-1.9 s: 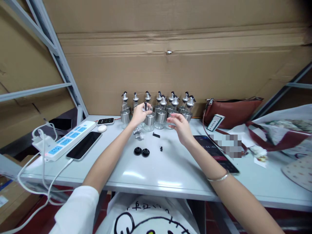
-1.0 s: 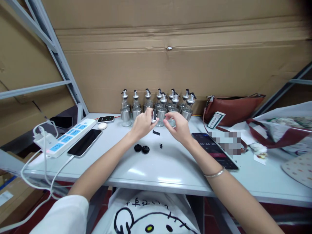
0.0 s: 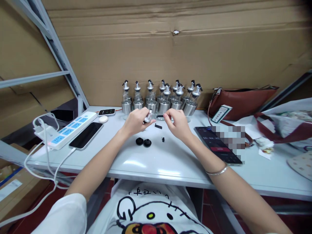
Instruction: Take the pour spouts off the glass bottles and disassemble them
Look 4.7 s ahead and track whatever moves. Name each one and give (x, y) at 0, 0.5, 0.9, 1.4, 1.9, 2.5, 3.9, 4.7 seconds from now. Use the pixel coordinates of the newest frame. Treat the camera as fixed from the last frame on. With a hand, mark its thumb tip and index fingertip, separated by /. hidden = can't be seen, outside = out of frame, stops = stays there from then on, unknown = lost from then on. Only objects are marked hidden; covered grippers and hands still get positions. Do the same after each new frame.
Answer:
silver pour spout: (148, 117) (146, 114) (146, 115) (148, 118) (148, 118) (152, 122) (157, 120) (150, 119)
black spout lever: (160, 116) (161, 131) (161, 131) (161, 129) (160, 128) stops
left hand: (157, 121)/(148, 120) (150, 116)/(147, 112) (149, 116)/(146, 117) (149, 119)/(149, 120) (150, 120)/(150, 116) (154, 122)/(155, 123) (160, 122)/(158, 123) (153, 118)/(153, 117)
right hand: (164, 115)/(165, 121) (161, 128)/(161, 129) (165, 130)/(162, 133) (161, 131)/(158, 131) (160, 131)/(157, 130) (159, 121)/(157, 121) (161, 120)/(161, 124) (164, 133)/(165, 136)

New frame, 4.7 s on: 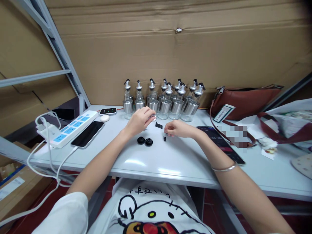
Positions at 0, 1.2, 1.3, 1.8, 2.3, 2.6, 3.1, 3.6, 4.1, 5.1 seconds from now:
silver pour spout: (152, 118) (157, 117) (158, 117) (155, 121) (148, 123) (144, 115) (142, 119) (143, 121) (144, 122) hidden
round black spout stopper: hidden hidden hidden (159, 121) (151, 124) (153, 121) (153, 136) (147, 147) stops
glass bottle with steel sleeve: (166, 107) (166, 107) (166, 107) (166, 107) (166, 107) (166, 107) (166, 107) (166, 107) (166, 107) (169, 114)
silver pour spout: (169, 89) (169, 89) (169, 89) (169, 89) (169, 89) (169, 89) (169, 89) (169, 89) (169, 89) (156, 110)
left hand: (155, 117)/(155, 116) (156, 116)/(156, 116) (156, 117)/(156, 117) (155, 115)/(149, 123) (153, 114)/(142, 121) (141, 103)/(133, 113) (139, 119)/(137, 120) (145, 128)/(144, 118) (149, 127)/(149, 119) (153, 117)/(148, 120)
right hand: (166, 132)/(166, 135) (161, 117)/(159, 117) (162, 115)/(162, 118) (157, 119)/(162, 120) (154, 127)/(156, 133) (156, 124)/(157, 130) (156, 136)/(150, 134) (152, 137)/(145, 135) (165, 115)/(164, 105) (168, 118)/(165, 109)

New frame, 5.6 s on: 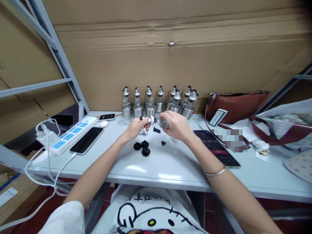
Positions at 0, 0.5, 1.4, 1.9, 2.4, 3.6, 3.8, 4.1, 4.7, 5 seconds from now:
glass bottle with steel sleeve: (164, 122) (167, 124) (171, 118) (165, 116) (162, 113) stops
silver pour spout: (150, 120) (153, 120) (142, 120) (144, 123) (146, 125) (149, 131) (150, 130) (153, 131) (145, 122) (146, 123)
black spout lever: (142, 118) (146, 120) (143, 119) (146, 122) (149, 125) (152, 129) (153, 127) (158, 126) (157, 138) (155, 136)
left hand: (150, 118)/(146, 129) (153, 121)/(148, 127) (145, 121)/(136, 125) (146, 125)/(139, 128) (146, 127)/(145, 128) (152, 134)/(148, 131) (152, 134)/(147, 132) (152, 133)/(149, 135) (148, 123)/(146, 122) (149, 124)/(147, 123)
right hand: (168, 126)/(160, 119) (169, 132)/(163, 123) (166, 120)/(174, 107) (169, 118)/(166, 112) (162, 125)/(160, 116) (150, 135)/(151, 126) (152, 132)/(153, 125) (161, 124)/(160, 129) (164, 131)/(164, 135) (161, 137)/(158, 139)

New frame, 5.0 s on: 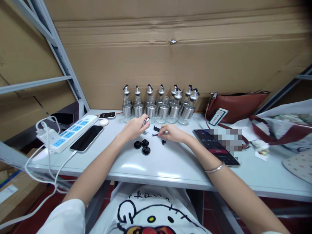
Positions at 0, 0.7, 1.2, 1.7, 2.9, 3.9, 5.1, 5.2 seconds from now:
silver pour spout: (146, 121) (147, 123) (153, 128) (149, 125) (148, 126) (155, 123) (148, 124) (148, 125)
left hand: (149, 123)/(148, 121) (149, 125)/(148, 126) (154, 130)/(153, 132) (151, 127)/(150, 127) (150, 128)/(150, 127) (153, 125)/(154, 121) (148, 117)/(141, 125) (148, 116)/(140, 126)
right hand: (161, 136)/(158, 138) (160, 130)/(156, 130) (156, 126)/(156, 130) (164, 135)/(164, 137) (159, 144)/(163, 144) (158, 118)/(157, 123) (150, 126)/(158, 126) (150, 129)/(157, 129)

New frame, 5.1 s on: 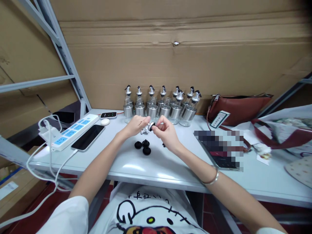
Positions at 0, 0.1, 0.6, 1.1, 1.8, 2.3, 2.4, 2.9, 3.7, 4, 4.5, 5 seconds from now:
silver pour spout: (149, 125) (149, 125) (147, 126) (131, 112) (136, 122) (143, 128) (142, 127) hidden hidden hidden hidden hidden
round black spout stopper: (153, 126) (152, 127) (150, 128) (168, 122) (155, 140) (152, 146) stops
silver pour spout with black lever: (180, 96) (180, 96) (180, 96) (180, 96) (180, 96) (180, 96) (180, 96) (180, 96) (180, 96) (181, 96) (183, 99) (167, 109)
left hand: (150, 117)/(142, 126) (149, 117)/(141, 126) (151, 117)/(142, 127) (128, 108)/(128, 116) (135, 120)/(137, 122) (149, 132)/(147, 126) (147, 130)/(146, 125) (149, 131)/(149, 125) (148, 131)/(148, 127) (146, 126)/(147, 121) (146, 125)/(147, 120) (149, 124)/(147, 121)
right hand: (151, 126)/(159, 127) (151, 130)/(158, 129) (152, 132)/(154, 136) (168, 127)/(170, 126) (157, 142)/(153, 141) (157, 146)/(150, 145) (157, 146)/(150, 146) (142, 156)/(136, 139) (153, 124)/(153, 121) (175, 116)/(175, 111) (176, 112)/(186, 104) (169, 119)/(169, 112)

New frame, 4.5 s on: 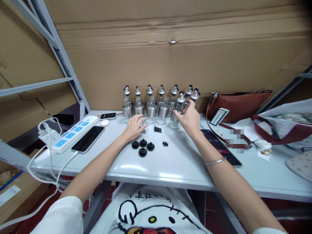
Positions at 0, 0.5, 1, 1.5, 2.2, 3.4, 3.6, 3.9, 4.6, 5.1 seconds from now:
glass bottle with steel sleeve: (177, 115) (172, 115) (166, 118) (167, 120) (168, 121) (178, 118) (176, 116) (174, 114) stops
silver pour spout with black lever: (181, 98) (165, 108) (153, 122) (155, 125) (156, 127) (153, 126) (154, 127) (152, 127) (149, 128) (151, 130)
left hand: (145, 125)/(146, 120) (148, 123)/(146, 121) (150, 121)/(151, 131) (156, 126)/(152, 135) (158, 128)/(153, 134) (151, 129)/(151, 128) (152, 129)/(150, 128) (152, 129)/(148, 128) (155, 132)/(148, 129) (156, 135)/(150, 133)
right hand: (174, 111)/(185, 102) (168, 118)/(168, 111) (167, 117)/(159, 116) (167, 121)/(161, 118) (165, 121)/(163, 118) (171, 114)/(179, 110) (171, 113)/(181, 105) (177, 114)/(176, 111) (152, 122)/(153, 129) (150, 128)/(154, 125)

